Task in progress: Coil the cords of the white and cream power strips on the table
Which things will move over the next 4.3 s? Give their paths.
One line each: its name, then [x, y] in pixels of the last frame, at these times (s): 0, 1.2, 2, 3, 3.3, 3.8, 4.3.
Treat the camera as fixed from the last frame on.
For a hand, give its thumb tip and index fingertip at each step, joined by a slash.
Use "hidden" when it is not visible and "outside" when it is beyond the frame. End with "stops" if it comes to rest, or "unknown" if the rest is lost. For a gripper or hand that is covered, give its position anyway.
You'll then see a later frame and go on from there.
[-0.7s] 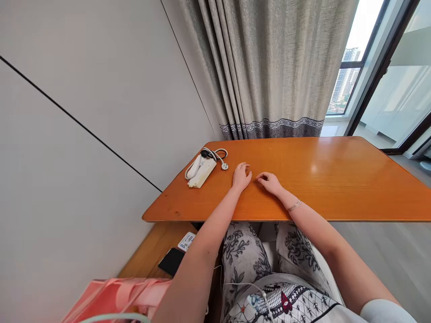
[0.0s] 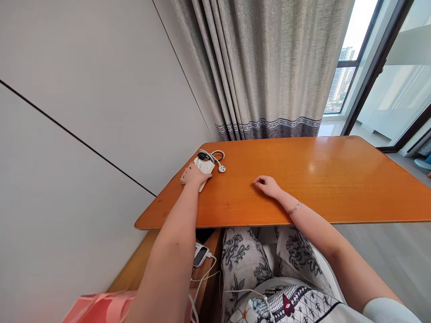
right hand: [256, 184]/[253, 184] [281, 155]/[272, 162] [279, 158]/[273, 161] [273, 164]/[272, 163] [273, 166]/[275, 165] [265, 175]/[266, 167] [263, 174]/[267, 165]

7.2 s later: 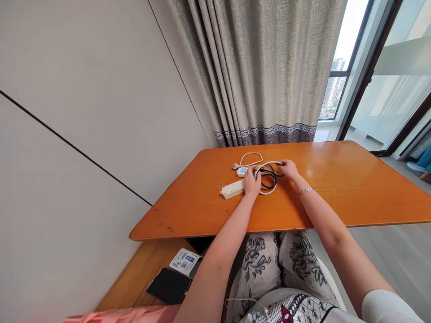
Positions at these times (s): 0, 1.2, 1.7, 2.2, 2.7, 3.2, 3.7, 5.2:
cream power strip with black cord: [234, 188] [232, 188] [252, 180] [238, 171] [235, 173] [235, 178] [236, 168] [253, 191]
white power strip with white cord: [244, 171] [247, 172] [254, 169] [249, 170] [247, 171] [244, 172] stops
left hand: [259, 172]/[257, 167] [260, 173]/[261, 173] [247, 152]/[248, 154] [219, 139]/[220, 144] [216, 143]/[218, 147] [220, 145]/[219, 150] [213, 136]/[216, 141] [258, 155]/[258, 162]
right hand: [277, 165]/[277, 166] [323, 185]/[315, 185] [299, 189]/[293, 176] [293, 174]/[287, 171] [292, 187]/[293, 188] [303, 172]/[301, 178] [286, 203]/[282, 205] [298, 160]/[298, 143]

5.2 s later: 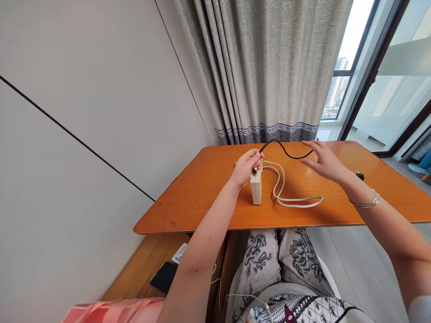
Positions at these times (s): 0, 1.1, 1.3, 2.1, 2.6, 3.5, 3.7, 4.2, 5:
cream power strip with black cord: [256, 188] [265, 193] [267, 193] [266, 196] [267, 196] [260, 196] [260, 192] [269, 198] [268, 202]
left hand: [263, 152]/[262, 159] [273, 153]/[273, 161] [276, 155]/[276, 163] [269, 150]/[265, 171] [270, 148]/[266, 167] [235, 142]/[241, 159] [242, 143]/[247, 161] [264, 143]/[264, 164] [270, 146]/[273, 166]
right hand: [301, 159]/[301, 142] [272, 181]/[273, 177] [271, 166]/[274, 154] [289, 149]/[284, 151] [297, 146]/[292, 147] [295, 185]/[288, 173] [298, 181]/[288, 168] [276, 173]/[274, 176] [283, 155]/[275, 153]

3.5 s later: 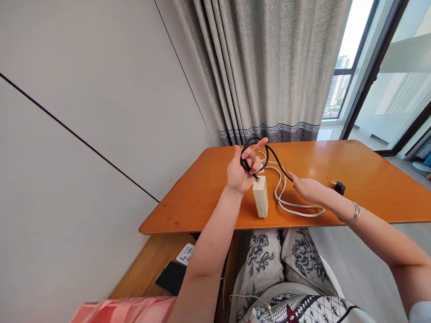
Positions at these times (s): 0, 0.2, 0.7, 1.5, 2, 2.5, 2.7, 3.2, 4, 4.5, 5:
cream power strip with black cord: [261, 196] [261, 192] [269, 197] [268, 202] [269, 203] [268, 198] [263, 192] [270, 200] [268, 204] [269, 201] [265, 196]
left hand: [235, 143]/[241, 160] [242, 144]/[247, 161] [263, 144]/[264, 165] [269, 146]/[273, 167] [274, 149]/[269, 170] [238, 138]/[243, 155] [240, 133]/[246, 155] [282, 160]/[286, 162] [277, 165]/[274, 163] [280, 153]/[275, 154] [253, 134]/[248, 148]
right hand: [296, 185]/[288, 173] [298, 181]/[288, 168] [275, 173]/[274, 176] [282, 156]/[275, 154] [282, 161]/[289, 166] [278, 174]/[271, 169] [281, 185]/[278, 172] [288, 177]/[284, 179] [272, 160]/[270, 133] [277, 148]/[277, 137] [267, 214]/[258, 197]

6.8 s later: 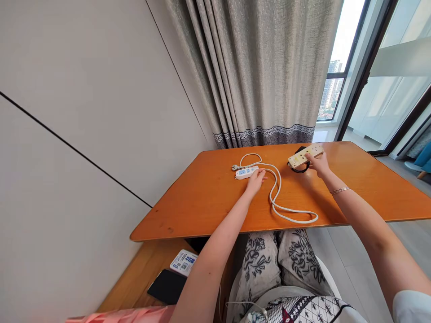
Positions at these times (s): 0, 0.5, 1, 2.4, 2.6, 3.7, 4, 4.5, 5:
cream power strip with black cord: [305, 156] [318, 157] [328, 158] stops
white power strip with white cord: [246, 172] [246, 172] [246, 172] [246, 171] [246, 172] [239, 145] [246, 146] [243, 155] [213, 152]
left hand: [264, 169]/[266, 171] [265, 182]/[266, 181] [267, 184]/[269, 184] [272, 190]/[277, 190] [271, 193]/[277, 195] [258, 158]/[260, 161] [241, 133]/[239, 139] [207, 122]/[214, 133] [125, 150]/[150, 141]

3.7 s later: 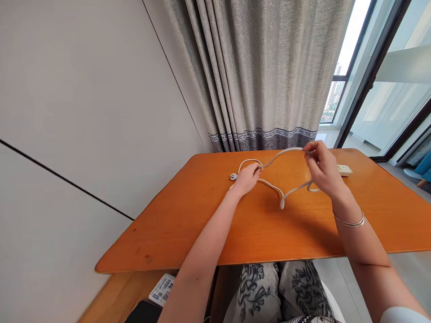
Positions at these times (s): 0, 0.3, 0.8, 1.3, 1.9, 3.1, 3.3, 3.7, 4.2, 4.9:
white power strip with white cord: [245, 181] [252, 178] [247, 193] [198, 194] [241, 190] [272, 195] [271, 201] [270, 208] [272, 200] [269, 195]
left hand: [261, 170]/[262, 173] [243, 143]/[239, 151] [199, 130]/[208, 147] [65, 175]/[102, 165] [209, 135]/[221, 150] [283, 162]/[284, 173] [272, 152]/[278, 168] [276, 157]/[277, 172] [265, 149]/[267, 163] [242, 145]/[246, 153]
right hand: [307, 156]/[302, 151] [294, 144]/[292, 146] [282, 155]/[285, 160] [310, 141]/[306, 148] [276, 160]/[282, 137] [286, 154]/[282, 159] [287, 148]/[279, 149] [288, 146]/[280, 149] [290, 143]/[282, 141] [277, 155]/[272, 143]

